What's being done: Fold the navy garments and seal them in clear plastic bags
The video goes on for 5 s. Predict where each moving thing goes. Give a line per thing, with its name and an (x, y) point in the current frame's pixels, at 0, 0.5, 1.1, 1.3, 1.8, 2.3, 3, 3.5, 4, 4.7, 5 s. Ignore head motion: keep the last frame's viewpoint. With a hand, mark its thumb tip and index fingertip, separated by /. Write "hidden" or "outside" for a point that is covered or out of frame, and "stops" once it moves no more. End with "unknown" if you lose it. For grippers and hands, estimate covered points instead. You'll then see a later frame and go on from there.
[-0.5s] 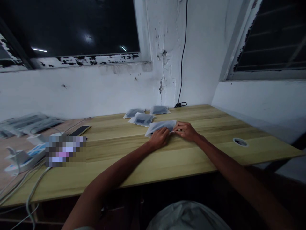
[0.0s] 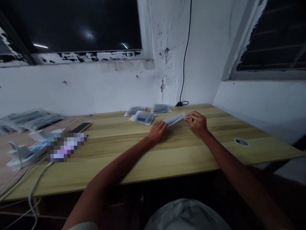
frosted plastic zip bag: (172, 120) (174, 123) (173, 123) (173, 122) (178, 112) stops
frosted plastic zip bag with label: (142, 118) (142, 118) (143, 116) (143, 117) (143, 118) (153, 125) (156, 128) (156, 127) (172, 122) (172, 124) (171, 125)
left hand: (167, 130)/(167, 128) (162, 131)/(162, 131) (146, 126)/(145, 121) (146, 126)/(147, 125) (151, 127)/(150, 128) (162, 138)/(159, 137) (168, 139)/(168, 138) (167, 135)/(166, 135) (157, 132)/(158, 130) (163, 130)/(162, 131) (165, 133)/(164, 134)
right hand: (184, 119)/(184, 119) (191, 125)/(189, 123) (173, 134)/(172, 133) (173, 134)/(171, 133) (172, 134)/(170, 128) (170, 138)/(168, 132) (171, 137)/(170, 137) (173, 133)/(172, 134) (188, 125)/(187, 126) (170, 134)/(165, 133) (172, 136)/(166, 130)

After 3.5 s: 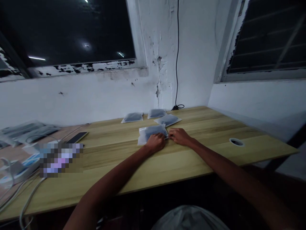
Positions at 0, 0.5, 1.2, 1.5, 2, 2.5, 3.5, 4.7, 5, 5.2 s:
frosted plastic zip bag with label: (153, 133) (168, 127) (167, 129) (167, 130) (168, 129) (161, 132) (149, 126) stops
navy garment: hidden hidden (165, 132) (166, 137) (168, 138) (178, 128) (168, 144) (162, 143) (164, 142) (168, 139)
left hand: (164, 140)/(163, 141) (154, 137)/(155, 135) (160, 136)/(159, 136) (162, 138)/(161, 139) (163, 142)/(164, 133) (162, 142)/(160, 138) (166, 147)/(163, 133) (154, 137)/(152, 141) (164, 152)/(159, 146) (159, 151)/(155, 144)
right hand: (170, 137)/(169, 139) (185, 129)/(183, 129) (167, 139)/(162, 138) (169, 141)/(163, 135) (171, 140)/(166, 137) (181, 122)/(180, 123) unknown

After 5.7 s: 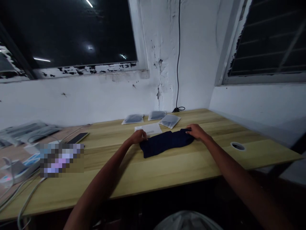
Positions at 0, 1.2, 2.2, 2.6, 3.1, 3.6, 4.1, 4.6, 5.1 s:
navy garment: (166, 142) (167, 152) (167, 150) (165, 148) (165, 149) (164, 154) (169, 153) (168, 158) (168, 127)
left hand: (147, 140)/(146, 139) (164, 145)/(159, 144) (158, 142)/(158, 137) (151, 137)/(151, 132) (146, 135)/(146, 133) (146, 138)/(144, 136) (144, 144)/(147, 139) (146, 160)/(145, 150) (146, 129)/(144, 126)
right hand: (186, 132)/(184, 130) (182, 144)/(177, 134) (181, 139)/(178, 133) (182, 134)/(179, 130) (186, 137)/(183, 130) (181, 137)/(184, 136) (197, 135)/(192, 132) (193, 147)/(194, 143) (193, 126)/(192, 124)

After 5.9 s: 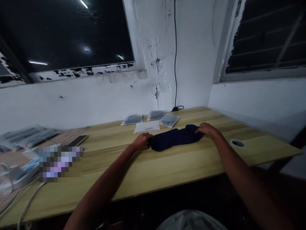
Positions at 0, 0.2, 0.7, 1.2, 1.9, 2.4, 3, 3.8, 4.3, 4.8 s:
frosted plastic zip bag with label: (147, 127) (147, 127) (147, 127) (147, 127) (147, 127) (150, 128) (154, 137) (164, 135) (163, 134) (164, 132)
navy garment: (175, 137) (177, 139) (176, 150) (170, 147) (171, 148) (177, 142) (161, 129) (163, 134) (163, 137) (168, 133)
left hand: (147, 145)/(154, 140) (153, 148)/(159, 145) (165, 149)/(165, 145) (162, 139)/(159, 135) (161, 137)/(157, 135) (144, 135)/(143, 136) (150, 143)/(153, 141) (159, 148)/(166, 138) (152, 147)/(159, 137) (157, 142)/(157, 143)
right hand: (195, 132)/(199, 133) (193, 125)/(196, 124) (173, 148)/(173, 145) (167, 140)/(173, 144) (170, 148)/(160, 136) (177, 145)/(170, 135) (164, 134)/(161, 126) unknown

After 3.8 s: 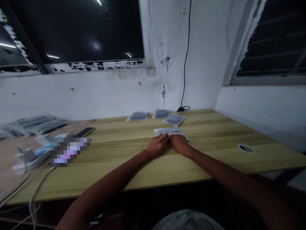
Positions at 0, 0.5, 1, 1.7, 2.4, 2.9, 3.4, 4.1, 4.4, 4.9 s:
frosted plastic zip bag with label: (170, 132) (169, 131) (170, 130) (165, 130) (164, 129) (153, 131) (150, 128) (142, 125) stops
left hand: (164, 145)/(171, 136) (157, 143)/(165, 134) (162, 139)/(162, 140) (157, 135)/(157, 135) (158, 134)/(160, 135) (141, 135)/(143, 131) (160, 142)/(161, 136) (155, 135)/(152, 135) (155, 138)/(154, 137) (158, 138)/(159, 136)

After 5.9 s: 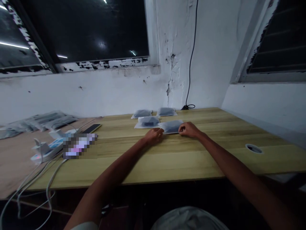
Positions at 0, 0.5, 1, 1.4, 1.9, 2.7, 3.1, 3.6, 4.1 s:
frosted plastic zip bag: (171, 127) (171, 128) (169, 129) (170, 131) (169, 130) (173, 124) (176, 123) stops
navy garment: hidden hidden (167, 133) (168, 134) (171, 134) (171, 137) (170, 138) (166, 143) (162, 144)
left hand: (161, 136)/(164, 134) (159, 138)/(160, 134) (159, 134)/(160, 133) (164, 136)/(165, 131) (168, 139)/(171, 137) (162, 132)/(161, 134) (163, 134)/(164, 131) (153, 131)/(156, 125) (147, 129)/(149, 126)
right hand: (181, 133)/(179, 133) (187, 132)/(185, 131) (181, 133)/(181, 131) (177, 135)/(178, 134) (179, 132)/(178, 133) (180, 126)/(180, 123) (175, 145)/(168, 124) (179, 145)/(177, 141) (184, 160)/(172, 158)

